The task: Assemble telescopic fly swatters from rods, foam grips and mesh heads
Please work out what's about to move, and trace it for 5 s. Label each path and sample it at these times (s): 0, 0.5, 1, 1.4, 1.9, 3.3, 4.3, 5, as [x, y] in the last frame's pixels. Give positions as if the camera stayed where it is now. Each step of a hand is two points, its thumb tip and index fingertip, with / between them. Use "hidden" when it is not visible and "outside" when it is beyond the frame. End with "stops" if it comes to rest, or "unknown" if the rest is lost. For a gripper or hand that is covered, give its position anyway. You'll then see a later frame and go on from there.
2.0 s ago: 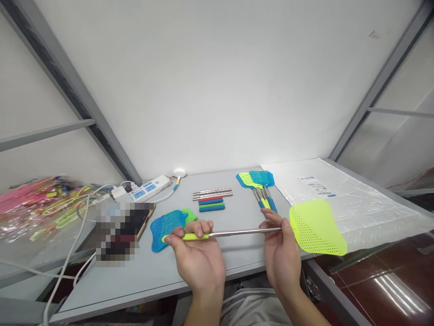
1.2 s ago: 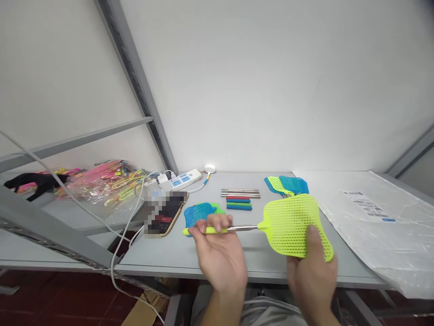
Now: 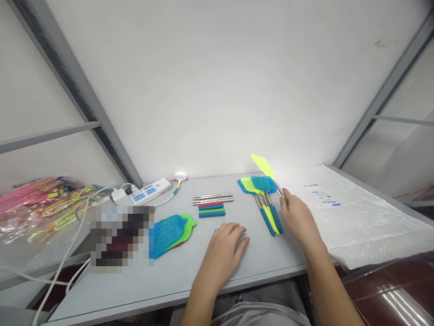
yellow fly swatter: [276, 183] [262, 193] [264, 193] [264, 194] stops
blue foam grip: [212, 215] [212, 215] [212, 215] [212, 215] [212, 218] [219, 255] [219, 248] [238, 254]
telescopic metal rod: hidden hidden hidden hidden hidden [266, 235] [253, 225] [265, 234]
left hand: [245, 239]/[247, 234] [247, 239]/[250, 236] [248, 240]/[251, 236] [248, 240]/[252, 237] [229, 234]/[226, 218] [193, 234]/[197, 255] [193, 236]/[203, 257] [235, 252]/[226, 271]
right hand: [285, 199]/[283, 192] [271, 201]/[268, 199] [271, 204]/[270, 204] [268, 205]/[269, 201] [215, 196]/[214, 192] [282, 213]/[284, 214] [257, 216]/[254, 225] [293, 200]/[292, 221]

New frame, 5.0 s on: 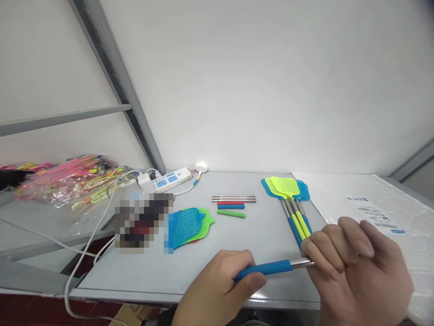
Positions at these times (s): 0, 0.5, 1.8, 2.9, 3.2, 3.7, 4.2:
blue foam grip: [264, 270] [273, 272] [179, 261] [249, 237] [251, 239] [263, 249] hidden
telescopic metal rod: [312, 262] [318, 259] [214, 226] [267, 231] [270, 235] [281, 245] [273, 247]
blue mesh swatter head: [185, 225] [185, 225] hidden [331, 223] [335, 225] [349, 232] [335, 236]
left hand: [263, 270]/[249, 289] [274, 272]/[269, 295] [196, 252]/[206, 249] [247, 240]/[255, 232] [247, 243]/[257, 234] [260, 254]/[268, 247] [257, 258]/[262, 255]
right hand: [367, 225]/[367, 258] [368, 218]/[353, 255] unknown

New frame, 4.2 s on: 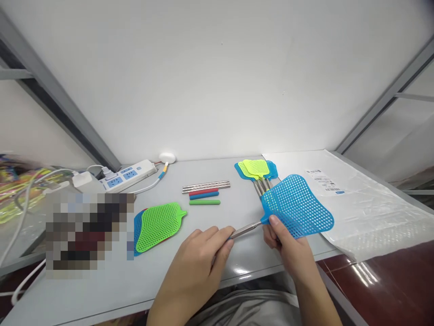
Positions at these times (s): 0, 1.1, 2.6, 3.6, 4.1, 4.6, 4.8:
blue foam grip: hidden [142, 227] outside [23, 248] [13, 265] [4, 280] [82, 249]
telescopic metal rod: [245, 229] [267, 227] [244, 231] [259, 233] [243, 235] [240, 241] [253, 237]
blue mesh swatter head: [297, 207] outside outside outside [424, 225] outside outside
left hand: [230, 244]/[236, 239] [180, 228]/[185, 222] [138, 241]/[168, 235] [110, 236]/[136, 236] unknown
right hand: [271, 217]/[279, 238] [364, 216]/[376, 244] [346, 213]/[349, 240] [308, 221]/[318, 250] [312, 219]/[321, 247] [335, 214]/[334, 239] [322, 223]/[321, 249]

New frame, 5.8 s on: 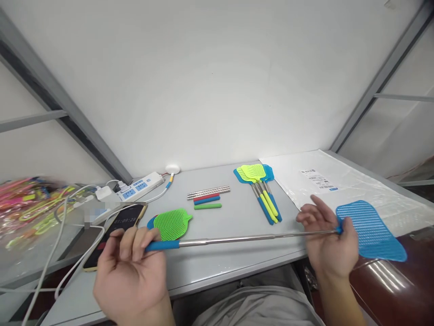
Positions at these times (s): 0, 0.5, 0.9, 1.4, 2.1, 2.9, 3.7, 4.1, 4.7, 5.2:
blue foam grip: [153, 246] [167, 255] [118, 271] [167, 265] [279, 220] [276, 209] [276, 211] [276, 211] [272, 207] [269, 204]
telescopic metal rod: [254, 237] [235, 254] [195, 233] [213, 242] [281, 185] [265, 185] stops
blue mesh swatter head: [370, 231] [326, 250] [253, 204] [264, 218] [282, 152] [258, 169] [258, 169] stops
green foam grip: [207, 206] [207, 206] [207, 206] [207, 206] [207, 206] [207, 206] [207, 206] [207, 206] [207, 206] [206, 224]
left hand: [123, 237]/[118, 241] [142, 244]/[142, 250] [62, 283]/[58, 295] [114, 270]/[118, 288] [270, 242]/[274, 226] [234, 223]/[237, 215] [231, 221]/[236, 217] [228, 222]/[233, 219] [229, 227]/[226, 217] [231, 230]/[227, 225]
right hand: [348, 216]/[313, 200] [279, 225]/[264, 205] [279, 225]/[249, 213] [261, 218]/[260, 225] [276, 195]/[277, 183] [267, 184]/[266, 182] [266, 184]/[265, 184] [264, 180]/[266, 180] [211, 188]/[211, 190] [212, 191]/[211, 190]

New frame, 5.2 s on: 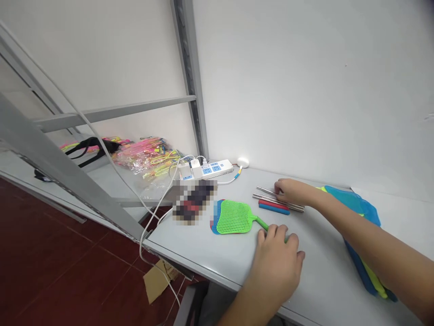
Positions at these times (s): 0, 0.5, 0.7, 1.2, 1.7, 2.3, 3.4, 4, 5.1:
green foam grip: [269, 228] [317, 266] [307, 271] [327, 266] [327, 265] [336, 278] [339, 290] [312, 284] [255, 238]
telescopic metal rod: [278, 195] [337, 172] outside outside outside outside [362, 297] [356, 285] [276, 208]
left hand: [304, 255]/[297, 245] [326, 281]/[319, 277] [319, 280]/[310, 265] [327, 264]/[329, 274] [327, 264]/[328, 274] [344, 281]/[343, 295] [361, 308]/[337, 316] [252, 235]/[316, 268] [267, 233]/[273, 243]
right hand: [280, 196]/[279, 195] [334, 182]/[335, 182] [408, 213]/[407, 207] outside outside outside outside outside [239, 234]/[232, 217]

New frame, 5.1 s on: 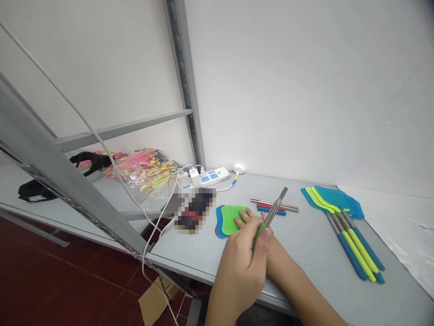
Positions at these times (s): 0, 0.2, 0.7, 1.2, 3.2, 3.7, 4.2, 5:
green foam grip: [258, 237] [280, 249] [307, 269] [303, 264] hidden [280, 265] [254, 233] [256, 220]
telescopic metal rod: [275, 208] [305, 227] [341, 254] [334, 248] [341, 274] [414, 291] outside outside
green mesh swatter head: [235, 219] [237, 218] [237, 225] [251, 243] outside outside outside hidden
left hand: [269, 231]/[275, 240] [292, 247]/[296, 255] [320, 274]/[321, 278] [312, 266]/[314, 273] [330, 281]/[336, 280] [283, 267]/[280, 281] [262, 240]/[264, 231] [265, 227]/[268, 223]
right hand: [242, 238]/[235, 222] [245, 231]/[240, 215] [240, 240]/[242, 222] [264, 261]/[256, 244] [363, 261]/[352, 262] outside outside outside

